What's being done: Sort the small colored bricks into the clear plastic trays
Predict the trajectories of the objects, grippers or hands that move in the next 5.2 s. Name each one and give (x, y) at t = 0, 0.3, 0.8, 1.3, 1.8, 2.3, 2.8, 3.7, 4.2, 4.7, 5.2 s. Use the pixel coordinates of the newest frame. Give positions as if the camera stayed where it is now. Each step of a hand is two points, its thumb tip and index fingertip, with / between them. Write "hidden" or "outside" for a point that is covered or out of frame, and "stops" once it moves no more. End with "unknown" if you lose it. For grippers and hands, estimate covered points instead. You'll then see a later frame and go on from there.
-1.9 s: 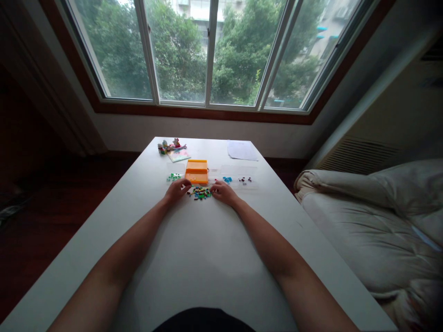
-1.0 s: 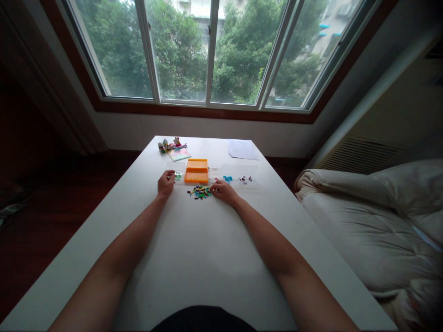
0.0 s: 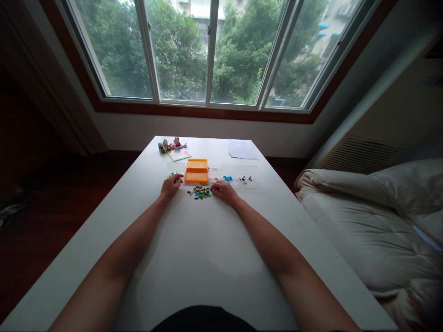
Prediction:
small blue brick: (212, 187) (223, 179) (225, 179) hidden hidden hidden hidden hidden hidden hidden hidden
small green brick: hidden hidden hidden hidden hidden hidden hidden (191, 189) (188, 186) (175, 177) (166, 175)
left hand: (180, 180)/(183, 177) (184, 184)/(187, 183) (186, 187)/(189, 186) (192, 191)/(196, 189) (187, 188)/(192, 188) (189, 191)/(195, 190) (192, 192)/(195, 191) (190, 191)/(192, 191) (188, 189)/(189, 188) (175, 178)/(176, 177) (167, 176)/(167, 175)
right hand: (213, 191)/(212, 191) (224, 178)/(223, 178) (226, 178)/(225, 178) (218, 186)/(216, 186) (219, 184)/(217, 184) (219, 184)/(217, 184) (218, 185)/(216, 185) (196, 204)/(192, 203) (199, 202)/(196, 199) (196, 207)/(195, 206) (196, 207)/(193, 204)

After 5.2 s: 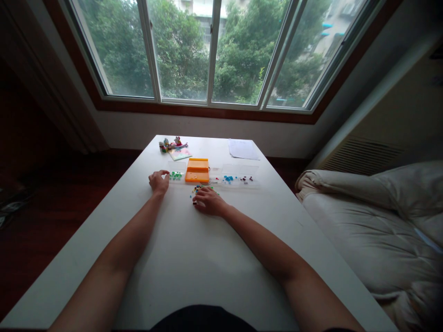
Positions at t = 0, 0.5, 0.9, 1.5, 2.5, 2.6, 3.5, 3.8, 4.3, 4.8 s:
left hand: (168, 175)/(168, 174) (166, 176)/(169, 174) (168, 176)/(170, 175) (173, 178)/(176, 177) (189, 187)/(192, 188) stops
right hand: (196, 207)/(194, 203) (196, 206)/(195, 205) (196, 204)/(195, 204) (197, 204)/(193, 202) (220, 181)/(217, 180) (205, 190)/(203, 190) (192, 207)/(188, 203) (193, 207)/(187, 203) (193, 206)/(189, 202) (195, 202)/(196, 203)

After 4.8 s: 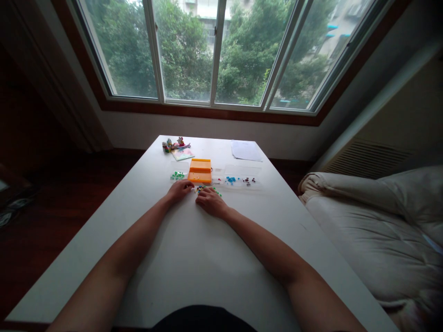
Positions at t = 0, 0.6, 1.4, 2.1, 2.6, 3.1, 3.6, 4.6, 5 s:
small red brick: (197, 200) (218, 182) (220, 180) (220, 180) hidden hidden hidden hidden hidden
small orange brick: hidden hidden hidden (197, 189) (197, 189) (193, 181) (189, 179) hidden hidden
left hand: (192, 187)/(194, 188) (193, 189)/(195, 189) (195, 192)/(198, 191) (195, 192)/(197, 192) (197, 192)/(198, 192) (193, 181)/(193, 181) (190, 178)/(189, 177) (200, 198)/(199, 195) (198, 195)/(199, 195)
right hand: (198, 202)/(198, 203) (220, 183)/(217, 183) (224, 181)/(222, 180) (225, 181)/(222, 181) (224, 181)/(221, 181) stops

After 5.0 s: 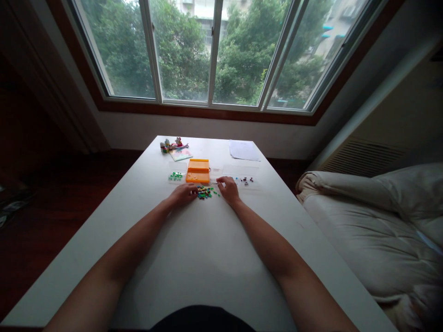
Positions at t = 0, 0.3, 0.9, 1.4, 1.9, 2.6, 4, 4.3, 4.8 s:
small orange brick: (197, 192) (196, 190) (189, 175) (195, 174) hidden hidden hidden hidden hidden
left hand: (197, 195)/(197, 195) (194, 193)/(196, 194) (190, 173)/(188, 174) (193, 170)/(191, 169) (194, 160)/(198, 163) (201, 185)/(203, 186) (207, 188)/(207, 188) stops
right hand: (220, 183)/(217, 183) (220, 183)/(217, 183) (219, 183)/(216, 183) (220, 183)/(217, 183) (219, 183)/(217, 183) (215, 188)/(213, 187) (211, 188)/(211, 189) stops

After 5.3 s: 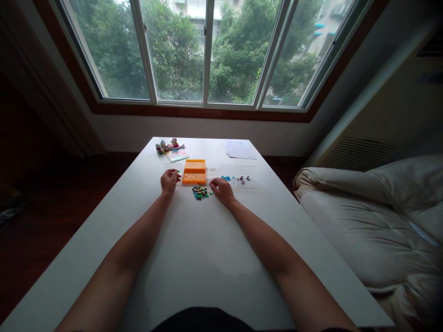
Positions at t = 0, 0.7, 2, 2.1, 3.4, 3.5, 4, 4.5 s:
small dark brick: hidden hidden (209, 189) (209, 189) (232, 173) hidden hidden hidden
left hand: (177, 172)/(177, 172) (179, 176)/(182, 173) (193, 188)/(196, 187) (193, 188)/(196, 187) (193, 187)/(195, 187) (193, 186)/(195, 186) (201, 187)/(202, 185) (203, 189)/(203, 186)
right hand: (212, 185)/(212, 187) (210, 189)/(205, 189) (210, 190)/(208, 190) (210, 190)/(209, 190) (234, 176)/(231, 174) (225, 178)/(222, 177) (208, 187)/(206, 186) (206, 189)/(205, 188)

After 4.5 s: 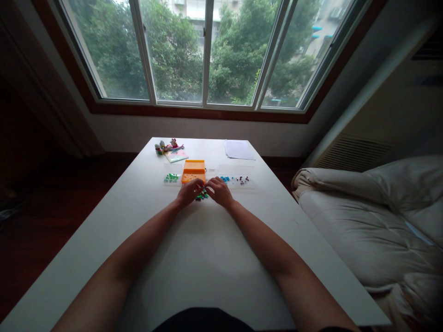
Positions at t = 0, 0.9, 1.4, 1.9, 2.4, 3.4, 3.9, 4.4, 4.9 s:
small dark brick: (206, 185) (226, 175) hidden hidden hidden hidden hidden hidden hidden
small green brick: hidden hidden hidden hidden hidden (214, 197) (210, 193) (172, 173) (167, 173)
left hand: (203, 189)/(203, 187) (202, 192)/(205, 191) (202, 195)/(205, 192) (206, 196)/(210, 194) (212, 202)/(218, 197) (213, 200)/(213, 202) (209, 192)/(209, 195) (171, 172)/(172, 172) (167, 174)/(167, 173)
right hand: (206, 189)/(204, 188) (227, 177)/(226, 176) (214, 195)/(211, 194) (220, 185)/(217, 186) stops

